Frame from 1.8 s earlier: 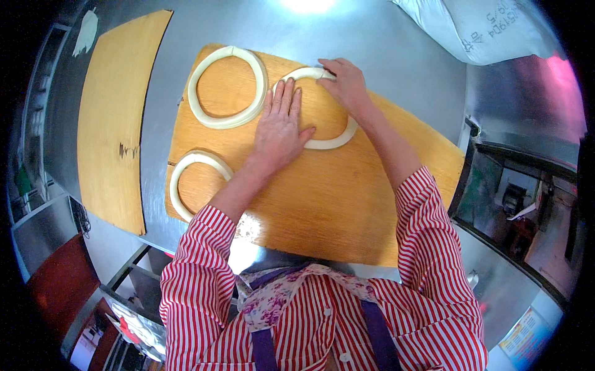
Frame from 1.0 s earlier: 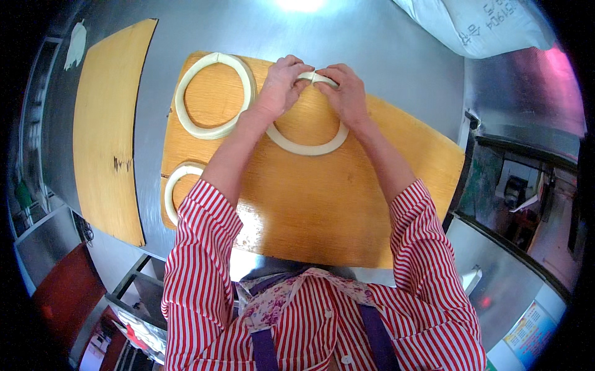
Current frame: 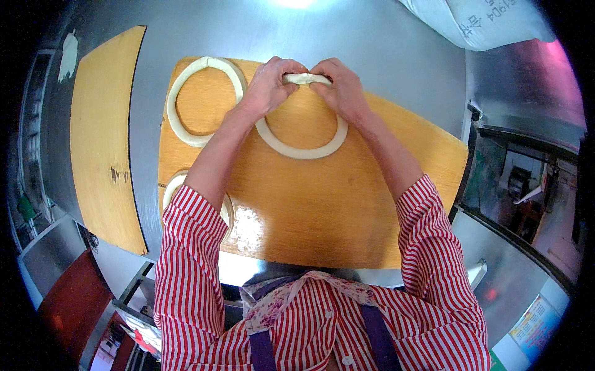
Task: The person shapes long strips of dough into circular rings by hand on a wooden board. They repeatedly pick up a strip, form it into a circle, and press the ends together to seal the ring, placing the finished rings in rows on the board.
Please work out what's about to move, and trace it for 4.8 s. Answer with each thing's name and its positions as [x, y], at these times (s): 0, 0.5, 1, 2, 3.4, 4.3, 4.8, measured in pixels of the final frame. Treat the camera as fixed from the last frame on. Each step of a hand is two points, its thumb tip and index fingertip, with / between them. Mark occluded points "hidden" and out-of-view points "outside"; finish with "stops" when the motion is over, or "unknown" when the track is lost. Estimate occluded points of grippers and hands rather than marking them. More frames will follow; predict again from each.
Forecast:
white dough ring: [301, 116] [301, 116] [302, 115] [300, 113] [199, 276] stops
left hand: [296, 83]/[303, 70] [304, 77]/[304, 72] [306, 82]/[316, 65] [294, 151]/[302, 138] [257, 277]/[244, 270] [214, 319]/[211, 324] [225, 323]/[219, 325]
right hand: [313, 84]/[314, 76] [312, 81]/[314, 76] [315, 83]/[318, 75] [314, 157]/[315, 135] [333, 119]/[332, 102] [184, 314]/[183, 319] [184, 315]/[183, 316]

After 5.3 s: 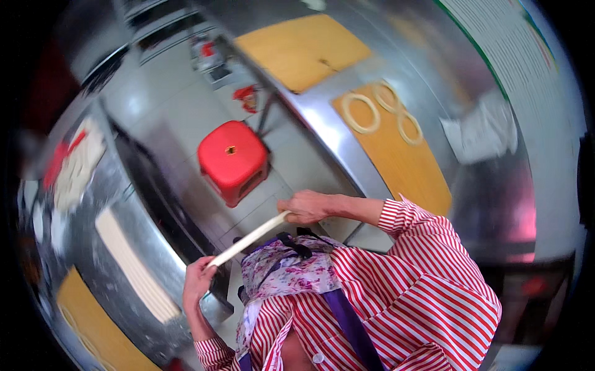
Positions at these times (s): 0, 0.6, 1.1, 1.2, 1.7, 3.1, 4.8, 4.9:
long white piece of dough: [249, 239] [321, 181] [318, 213] [319, 217] [318, 214] [300, 179] stops
left hand: [215, 267]/[215, 258] [291, 170]/[303, 165] [275, 185]/[282, 178] [274, 188]/[280, 181] [263, 179]/[268, 173] [285, 169]/[280, 161] [280, 195]/[284, 190] [280, 196]/[284, 190]
right hand: [289, 219]/[285, 211] [357, 222]/[361, 214] [290, 204]/[299, 193] [279, 192]/[282, 185] [324, 225]/[328, 222] [304, 208]/[313, 204] [283, 201]/[289, 197] [285, 204]/[291, 198]

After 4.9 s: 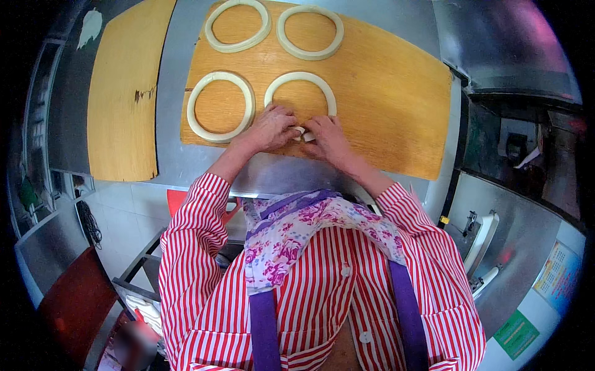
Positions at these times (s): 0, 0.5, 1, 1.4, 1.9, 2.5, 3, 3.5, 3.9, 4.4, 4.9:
left hand: [295, 139]/[294, 127] [303, 137]/[301, 124] [294, 131]/[292, 123] [294, 129]/[293, 122] [297, 132]/[296, 126] [299, 133]/[298, 127] [290, 133]/[299, 117] [292, 132]/[298, 121] [297, 133]/[299, 127] [292, 135]/[301, 117] [295, 133]/[297, 124]
right hand: [307, 142]/[307, 130] [313, 130]/[313, 124] [309, 135]/[310, 129] [308, 129]/[311, 124] [307, 132]/[309, 127] stops

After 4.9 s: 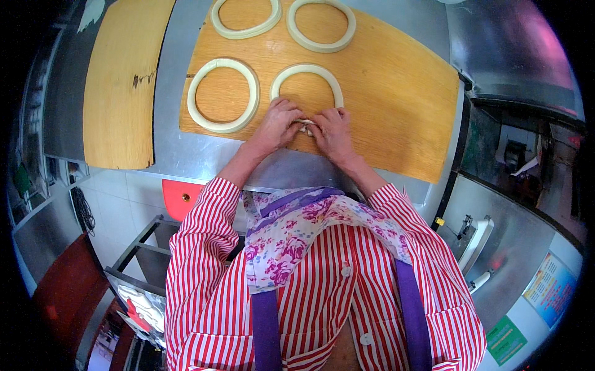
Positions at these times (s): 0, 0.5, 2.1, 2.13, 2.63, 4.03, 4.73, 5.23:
long white piece of dough: [307, 96] [306, 96] [306, 89] [306, 89] [301, 123] [293, 143] stops
left hand: [299, 126]/[303, 116] [299, 125]/[302, 113] [298, 119]/[297, 109] [298, 117]/[297, 108] [297, 88]/[294, 81] [287, 120]/[293, 110] [293, 120]/[294, 108] [297, 120]/[294, 114]
right hand: [310, 128]/[312, 121] [307, 125]/[308, 118] [316, 122]/[317, 111] [317, 121]/[317, 110] [319, 96]/[323, 92] [309, 119]/[309, 112] stops

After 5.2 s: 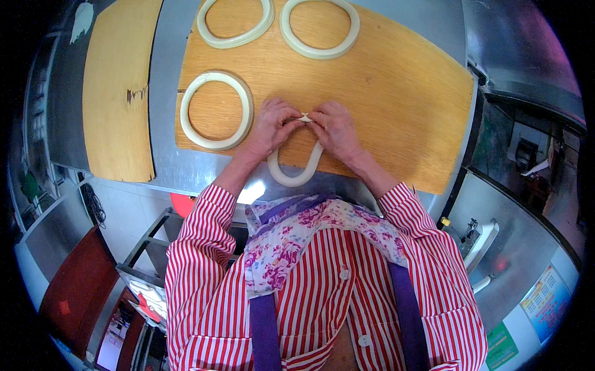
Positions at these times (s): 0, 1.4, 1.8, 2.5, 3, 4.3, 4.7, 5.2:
long white piece of dough: [296, 150] [296, 151] [296, 152] [300, 148] [300, 156] [304, 111] [305, 111] [300, 114]
left hand: [301, 123]/[297, 117] [294, 128]/[298, 108] [297, 125]/[298, 115] [290, 125]/[287, 105] [291, 146]/[292, 132] [293, 153]/[301, 137] [316, 117]/[307, 88] [313, 108]/[302, 76]
right hand: [312, 125]/[310, 118] [308, 128]/[309, 116] [309, 127]/[309, 117] [313, 123]/[323, 107] [317, 141]/[316, 129] [313, 153]/[309, 136] [325, 92]/[329, 72] [312, 86]/[312, 72]

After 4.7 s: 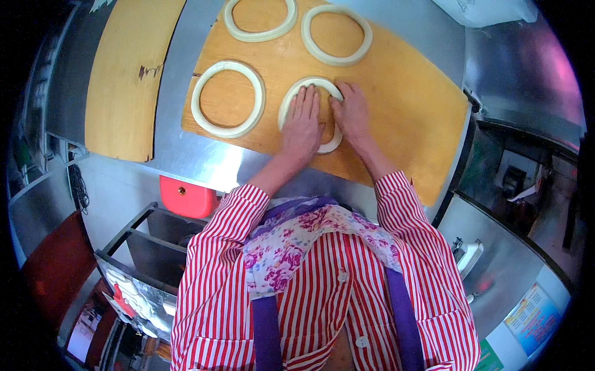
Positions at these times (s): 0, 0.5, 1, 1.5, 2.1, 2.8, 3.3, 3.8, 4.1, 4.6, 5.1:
long white piece of dough: [311, 115] [306, 117] [307, 113] [306, 117] [310, 125] [308, 116] [308, 117] [302, 115] [293, 114] [297, 110] [295, 86]
left hand: [321, 122]/[318, 93] [320, 113]/[314, 81] [320, 135]/[322, 108] [318, 154]/[324, 132] [318, 139]/[316, 113] [313, 123]/[314, 93] [313, 133]/[317, 113] [302, 154]/[295, 124] [291, 151]/[288, 130] [306, 147]/[306, 131] [303, 125]/[296, 108]
right hand: [332, 99]/[339, 81] [321, 92]/[323, 78] [334, 139]/[338, 118] [327, 123]/[320, 106] [294, 102]/[283, 96] [335, 105]/[337, 89] [330, 136]/[332, 117] [329, 138]/[323, 123] [315, 144]/[309, 133] [289, 104]/[277, 104] [295, 79]/[287, 73]

